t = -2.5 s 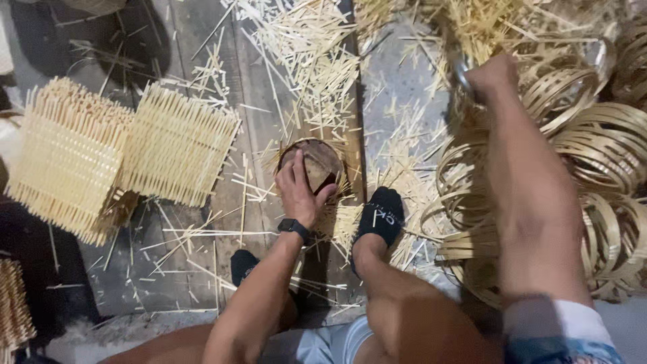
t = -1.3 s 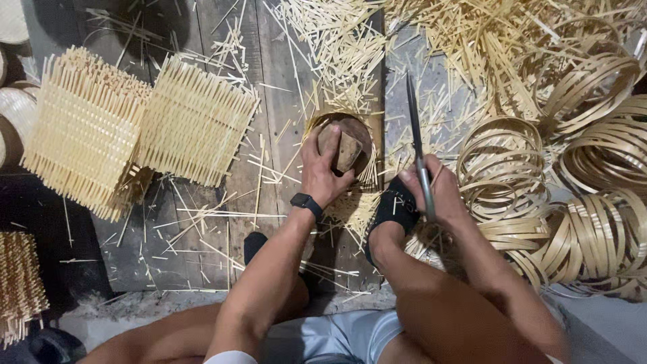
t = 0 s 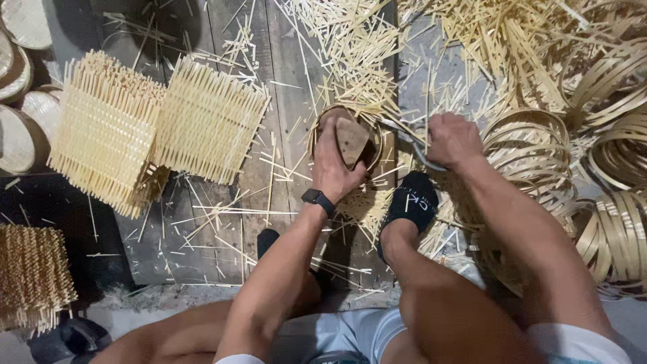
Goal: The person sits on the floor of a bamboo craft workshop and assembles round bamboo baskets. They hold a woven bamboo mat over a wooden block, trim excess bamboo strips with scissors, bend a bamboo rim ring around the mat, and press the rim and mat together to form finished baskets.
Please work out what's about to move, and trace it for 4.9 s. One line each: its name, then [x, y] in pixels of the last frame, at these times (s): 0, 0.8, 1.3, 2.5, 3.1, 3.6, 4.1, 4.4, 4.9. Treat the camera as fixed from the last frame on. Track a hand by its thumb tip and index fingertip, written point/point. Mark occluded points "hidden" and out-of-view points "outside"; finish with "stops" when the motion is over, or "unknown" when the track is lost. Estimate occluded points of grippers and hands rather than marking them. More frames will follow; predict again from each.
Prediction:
large metal scissors: [412, 138] [406, 131] [397, 125] [403, 127] [395, 130] [452, 92] stops
round wooden mold with block handle: [350, 140] [347, 143] [351, 143] [345, 141] [350, 147] [345, 148] [357, 173] [353, 153] [347, 162]
round woven bamboo basket: [347, 140] [342, 140] [345, 140] [341, 140] [345, 145] [347, 148] [359, 159] [353, 166] [347, 164]
left hand: [359, 163]/[328, 117] [364, 162]/[332, 119] [352, 170]/[350, 126] [338, 163]/[336, 116] [359, 172]/[353, 123] [318, 123]/[303, 111] [342, 136]/[341, 128] [316, 141]/[324, 141] [332, 175]/[330, 167]
right hand: [431, 140]/[435, 132] [420, 144]/[434, 131] [410, 137]/[430, 126] [423, 141]/[431, 127] [415, 140]/[427, 125] [433, 128]/[470, 106] [382, 147]/[386, 143] [387, 159]/[383, 157] [379, 163]/[382, 168]

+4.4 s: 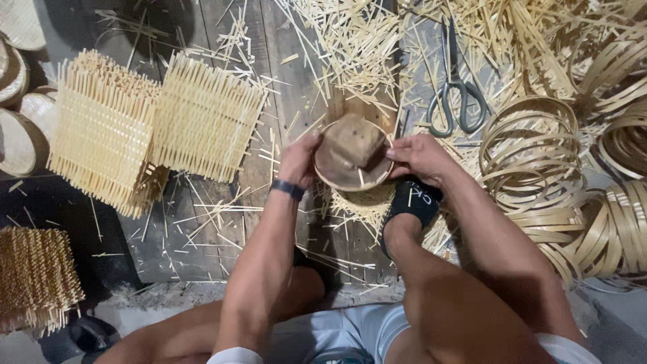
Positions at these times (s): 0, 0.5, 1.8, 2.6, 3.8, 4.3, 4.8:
round wooden mold with block handle: [354, 147] [349, 156] [380, 152] [459, 141] [579, 244] [578, 246] [563, 243]
round woven bamboo basket: [354, 160] [349, 158] [325, 136] hidden hidden hidden hidden
left hand: [316, 135]/[324, 135] [334, 170]/[331, 161] [295, 112]/[305, 117] [289, 129]/[276, 103] [262, 294]/[256, 284] [268, 290]/[264, 283] [259, 286]/[254, 276]
right hand: [389, 152]/[385, 150] [381, 156]/[384, 161] [382, 164]/[385, 138] [469, 154]/[481, 164] [559, 254]/[570, 265] [566, 256]/[573, 237] [578, 256]/[581, 229]

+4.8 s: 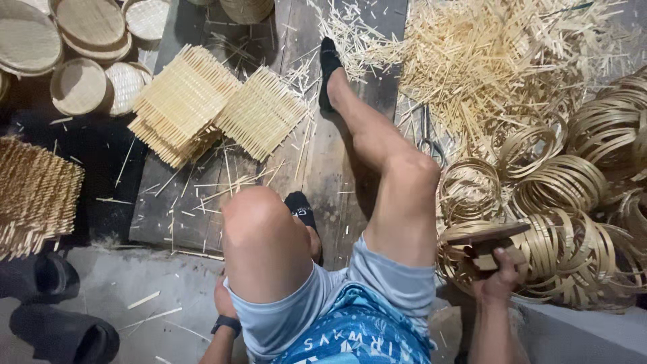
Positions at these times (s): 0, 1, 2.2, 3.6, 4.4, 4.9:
round wooden mold with block handle: [489, 243] [394, 167] hidden hidden hidden hidden
woven bamboo mat: [262, 113] [261, 110] [358, 161] [360, 165] [365, 153] [365, 153]
bamboo rim ring: hidden hidden hidden [468, 199] [475, 191] [432, 190]
left hand: [243, 277]/[238, 269] [249, 131]/[235, 141] [332, 162]/[327, 156] [347, 191]/[362, 170] [397, 168]/[392, 155] [418, 149]/[426, 158]
right hand: [498, 250]/[499, 236] [402, 170]/[404, 162] [386, 171]/[387, 168] [473, 204]/[479, 199] [502, 190]/[500, 192] [441, 167]/[449, 152]

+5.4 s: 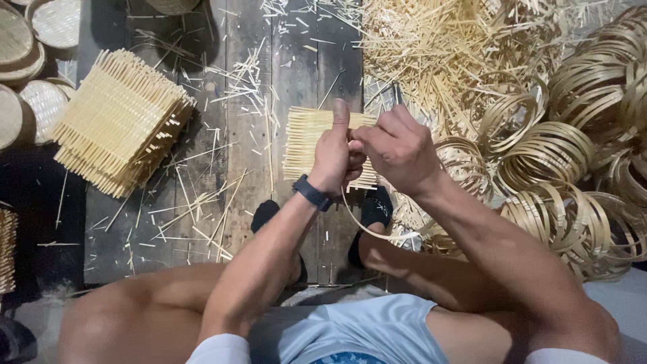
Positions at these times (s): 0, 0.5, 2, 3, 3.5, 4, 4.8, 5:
woven bamboo mat: [318, 145] [318, 145] [318, 145] [318, 145] [318, 145] [334, 140] [333, 156] [335, 153]
bamboo rim ring: [379, 192] [353, 118] [332, 158] [329, 156] [329, 159] [335, 157] [332, 172] [332, 168]
left hand: [334, 102]/[346, 148] [302, 97]/[316, 112] [300, 152]/[298, 144] [298, 151]/[294, 146] [298, 153]/[294, 148] [334, 128]/[335, 123] [331, 133]/[326, 142] [335, 132]/[329, 131]
right hand: [354, 138]/[360, 137] [408, 102]/[394, 120] [361, 157]/[365, 153] [359, 152]/[363, 150] [361, 158]/[366, 153] [317, 198]/[326, 161] [340, 130]/[345, 149] [348, 127]/[344, 145]

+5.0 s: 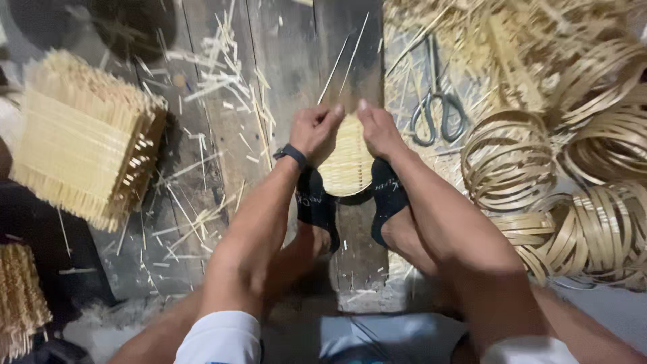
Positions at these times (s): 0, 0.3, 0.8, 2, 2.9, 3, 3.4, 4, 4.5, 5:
large metal scissors: [436, 94] [436, 94] [432, 90] [415, 147] [400, 130] [397, 129] [394, 133] [401, 132] [394, 136] [388, 128]
woven bamboo mat: [346, 155] [363, 127] [341, 153] [338, 144] [347, 146] [347, 147] [347, 152] [341, 150] stops
left hand: [346, 115]/[338, 110] [352, 145]/[346, 129] [363, 177]/[324, 135] [357, 158]/[327, 128] [354, 167]/[341, 119] [349, 169]/[346, 121] [354, 169]/[362, 128] [363, 170]/[325, 126] [363, 169]/[345, 124] [347, 173]/[336, 124]
right hand: [363, 101]/[359, 120] [502, 109]/[519, 121] [417, 128]/[441, 109] [406, 167]/[426, 158] [421, 139]/[429, 124] [419, 137]/[424, 130] [418, 136]/[424, 136] [419, 136]/[429, 131] [406, 136]/[420, 119] [408, 132]/[413, 126]

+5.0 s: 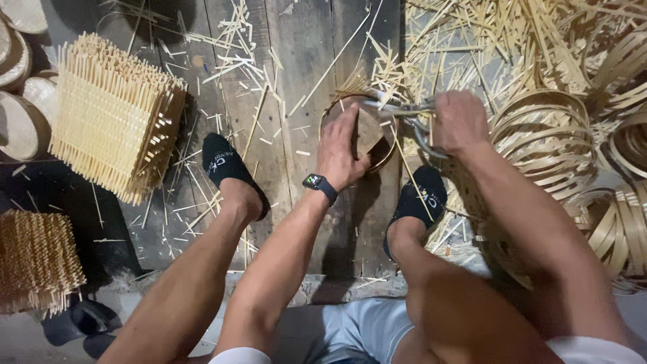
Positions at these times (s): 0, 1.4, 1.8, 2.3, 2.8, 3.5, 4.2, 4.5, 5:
large metal scissors: [409, 111] [419, 122] [408, 117] [467, 73] stops
round wooden mold with block handle: [362, 131] [364, 140] [365, 144] [358, 146] [370, 158] [365, 148] [365, 142] [387, 157] [409, 175]
woven bamboo mat: [358, 131] [359, 138] [361, 141] [358, 143] [372, 151] [367, 149] [365, 143] [368, 147] [325, 162]
left hand: [363, 157]/[352, 105] [367, 169]/[378, 144] [376, 167]/[351, 119] [337, 105]/[333, 105] [368, 112]/[360, 112] [334, 145]/[333, 147] [345, 157]/[345, 155] [366, 159]/[354, 136] [299, 155]/[300, 157]
right hand: [432, 117]/[439, 110] [447, 129]/[448, 123] [437, 120]/[451, 115] [449, 128]/[470, 97] [395, 131]/[402, 131] [409, 145]/[407, 148] [400, 151]/[398, 158] [379, 164]/[388, 150] [414, 172]/[415, 159]

